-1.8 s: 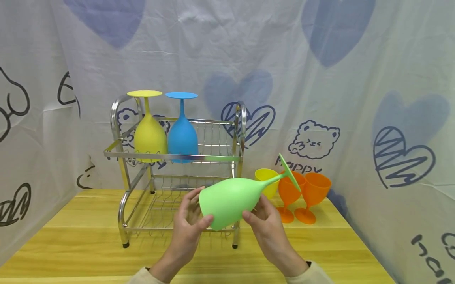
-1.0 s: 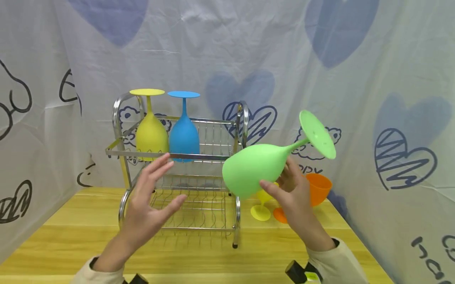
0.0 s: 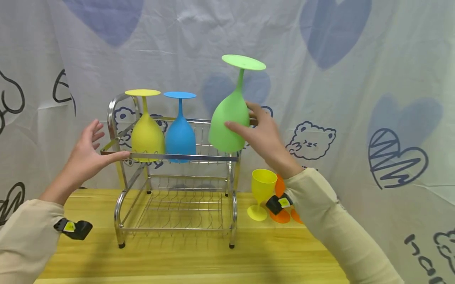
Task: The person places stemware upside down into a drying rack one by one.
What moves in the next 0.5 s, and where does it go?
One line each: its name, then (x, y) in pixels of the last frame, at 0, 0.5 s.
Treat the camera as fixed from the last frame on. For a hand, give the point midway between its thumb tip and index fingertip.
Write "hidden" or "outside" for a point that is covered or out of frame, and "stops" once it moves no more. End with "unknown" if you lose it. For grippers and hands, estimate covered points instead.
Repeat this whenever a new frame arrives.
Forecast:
green plastic goblet: (232, 114) (218, 114)
right hand: (233, 113) (221, 112)

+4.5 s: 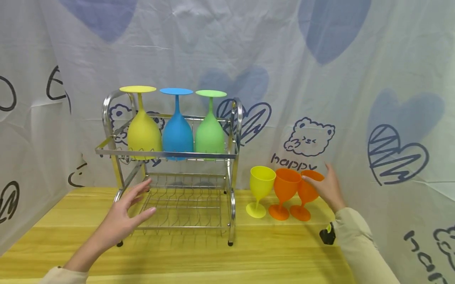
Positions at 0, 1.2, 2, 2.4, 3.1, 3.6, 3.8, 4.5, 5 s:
orange plastic goblet: (308, 190) (311, 189) (313, 178) (294, 178) (264, 198) (249, 214) (248, 214) (246, 215) (234, 191)
left hand: (156, 190) (164, 195) (171, 189) (186, 187) (225, 196) (237, 204) (238, 206) (234, 207) (211, 186)

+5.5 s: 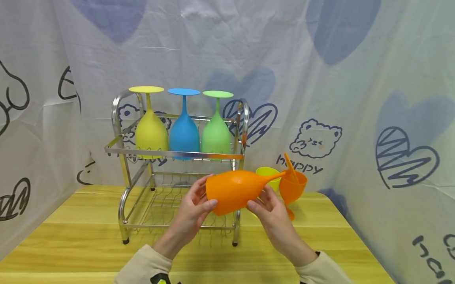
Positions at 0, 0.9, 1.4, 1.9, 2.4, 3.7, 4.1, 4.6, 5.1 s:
orange plastic goblet: (240, 189) (239, 195) (235, 202) (227, 205) (213, 206) (163, 199) (159, 200) (154, 201) (152, 201)
left hand: (215, 186) (198, 190) (145, 191) (125, 193) (127, 196) (128, 194) stops
right hand: (248, 186) (242, 189) (236, 195) (229, 196) (214, 198) (166, 195) (160, 193) (157, 195) (157, 196)

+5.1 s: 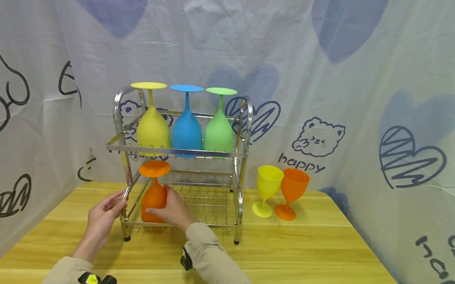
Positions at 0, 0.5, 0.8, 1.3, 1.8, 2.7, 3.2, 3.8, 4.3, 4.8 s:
orange plastic goblet: (294, 187) (294, 187) (294, 187) (294, 187) (294, 187) (294, 187) (295, 187) (297, 190) (279, 195) (262, 204)
left hand: (131, 191) (129, 192) (126, 190) (136, 195) (160, 203) (182, 207) (183, 208) (185, 200) (206, 197) (219, 195)
right hand: (158, 193) (168, 189) (180, 190) (219, 191) (276, 176) (295, 182) (293, 186) (294, 188) (277, 192) (259, 199)

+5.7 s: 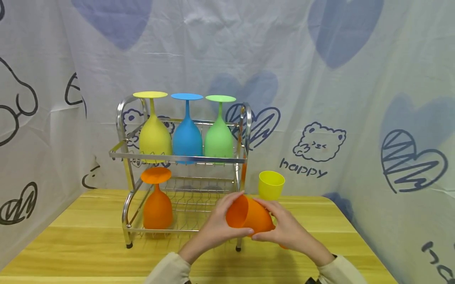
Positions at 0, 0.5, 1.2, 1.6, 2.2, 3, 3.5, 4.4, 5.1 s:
orange plastic goblet: (254, 215) (255, 216) (246, 200) (242, 196) (245, 199) (241, 202) (239, 206) (218, 208) (207, 205)
left hand: (247, 206) (248, 207) (226, 193) (219, 192) (222, 193) (215, 201) (165, 202) (128, 196) (133, 197)
right hand: (249, 212) (250, 213) (260, 210) (257, 199) (247, 192) (244, 194) (237, 200) (219, 204) (206, 199)

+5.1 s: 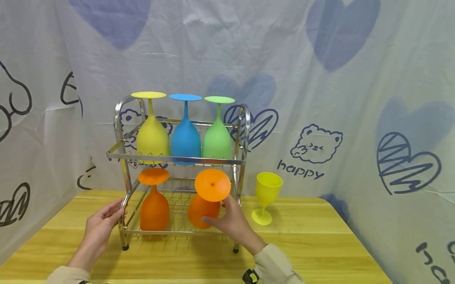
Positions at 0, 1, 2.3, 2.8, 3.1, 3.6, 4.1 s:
orange plastic goblet: (205, 207) (187, 208) stops
left hand: (129, 198) (129, 199) (129, 198) (119, 195) (131, 193) (160, 188) (183, 193)
right hand: (204, 200) (186, 202) (194, 201) (213, 202) (239, 195) (271, 179) (271, 186)

